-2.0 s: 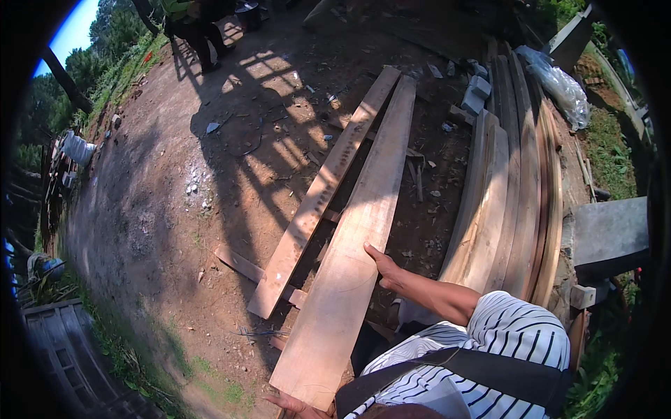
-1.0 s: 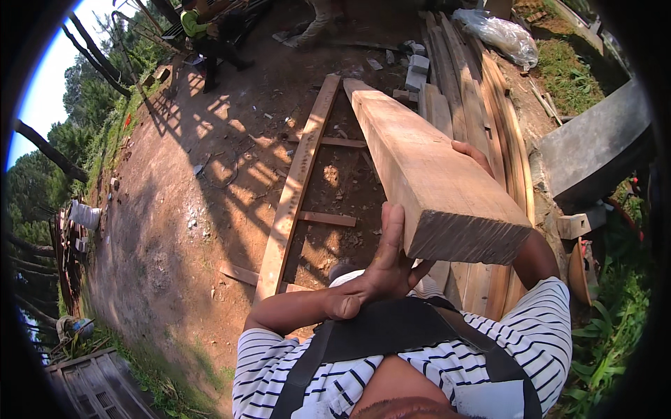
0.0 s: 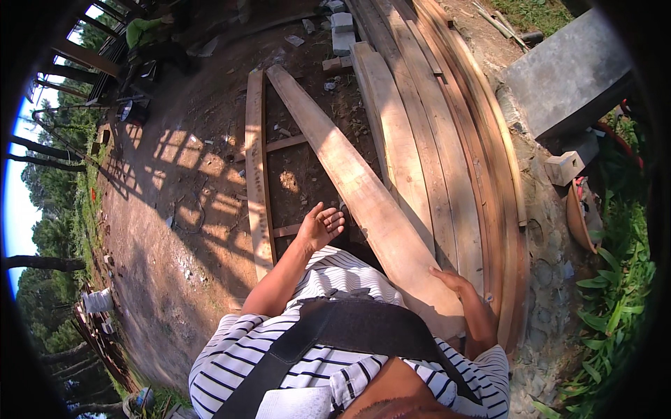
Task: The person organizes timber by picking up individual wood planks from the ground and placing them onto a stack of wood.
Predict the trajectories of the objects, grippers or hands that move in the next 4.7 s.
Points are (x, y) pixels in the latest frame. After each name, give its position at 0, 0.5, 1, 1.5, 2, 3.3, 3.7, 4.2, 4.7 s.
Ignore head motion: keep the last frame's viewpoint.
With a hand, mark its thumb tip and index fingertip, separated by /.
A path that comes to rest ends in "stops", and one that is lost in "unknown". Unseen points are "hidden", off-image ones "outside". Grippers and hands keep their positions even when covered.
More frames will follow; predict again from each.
long plain pale wood plank: (362, 194) (327, 137) (335, 149) (367, 187) (404, 221) (443, 213) (392, 172) (392, 172) (381, 140)
left hand: (313, 203)/(329, 210) (303, 131)/(323, 138) (306, 129)/(319, 139) (339, 148)/(350, 157) (385, 174)/(393, 183) (441, 181)/(432, 191) (399, 195)/(386, 199) (376, 152)/(369, 164) (387, 93)/(380, 109)
right hand: (426, 268)/(428, 272) (436, 263)/(442, 279) (424, 261)/(441, 275) (434, 325)/(443, 328) (425, 378)/(429, 379) (438, 312)/(449, 314) (399, 281)/(405, 283) (430, 258)/(423, 256) (435, 194)/(423, 192)

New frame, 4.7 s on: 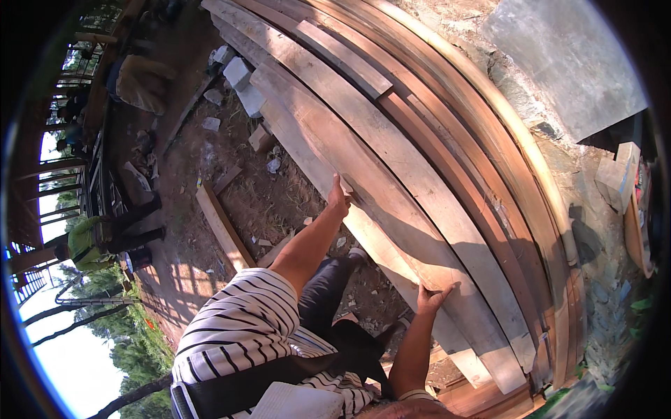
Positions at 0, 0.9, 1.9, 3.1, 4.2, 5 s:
long plain pale wood plank: (372, 189) (436, 315) stops
left hand: (337, 172)/(343, 187) (323, 272)/(329, 265) (350, 400)/(360, 395) (320, 398)/(326, 392) (220, 332)/(221, 329) (228, 371)/(230, 362)
right hand: (458, 287)/(444, 276) (390, 285)/(393, 280) (329, 329)/(337, 322) (219, 341)/(220, 336) (243, 396)/(246, 393) (258, 393)/(264, 392)

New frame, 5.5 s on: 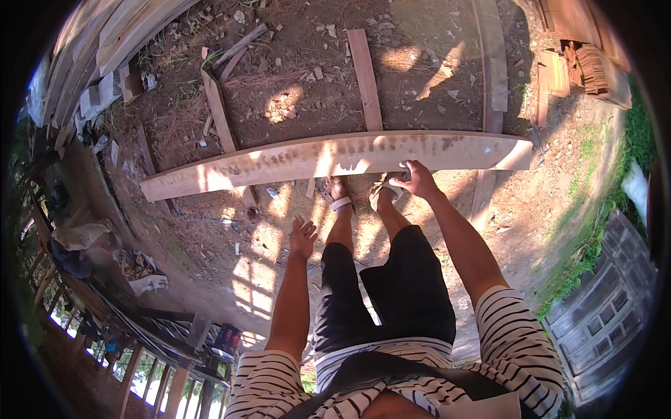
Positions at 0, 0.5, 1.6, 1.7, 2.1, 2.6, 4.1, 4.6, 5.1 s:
long wood plank with dark spots: (341, 154) (320, 153) (408, 324) (422, 324) (574, 154) hidden hidden hidden hidden
left hand: (292, 216)/(303, 217) (266, 171)/(276, 158) (248, 240)/(281, 218) (248, 237)/(282, 214) (216, 167)/(259, 121) outside unknown
right hand: (395, 181)/(407, 161) (403, 142)/(411, 129) (507, 395)/(539, 348) (532, 390)/(560, 338) unknown

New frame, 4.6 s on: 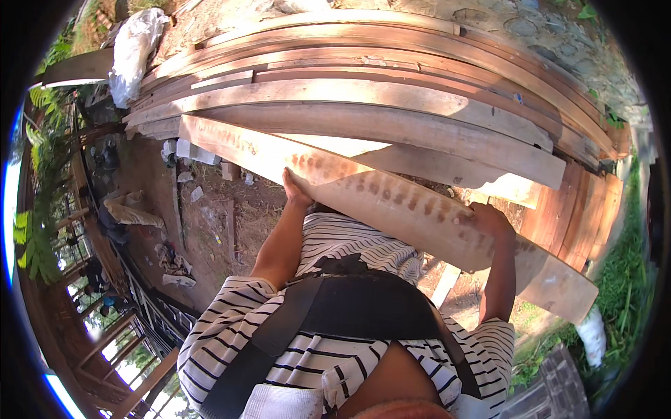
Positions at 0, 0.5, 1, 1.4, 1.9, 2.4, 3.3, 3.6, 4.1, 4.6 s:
long wood plank with dark spots: (367, 196) (371, 125) (291, 135) stops
left hand: (284, 169)/(303, 162) (306, 129)/(327, 128) (310, 140)/(319, 141) (339, 295)/(345, 293) (387, 299)/(393, 297) (295, 330)/(299, 322) (263, 272)/(268, 264) (250, 284)/(255, 278) (249, 259)/(252, 251) (281, 247)/(297, 253)
right hand: (457, 223)/(471, 213) (466, 147)/(476, 132) (392, 227)/(396, 209) (399, 177)/(397, 159) (367, 234)/(368, 221) (266, 260)/(263, 243) (187, 235)/(188, 224) (197, 247)/(203, 242) (201, 246)/(203, 240) (230, 220)/(220, 219)

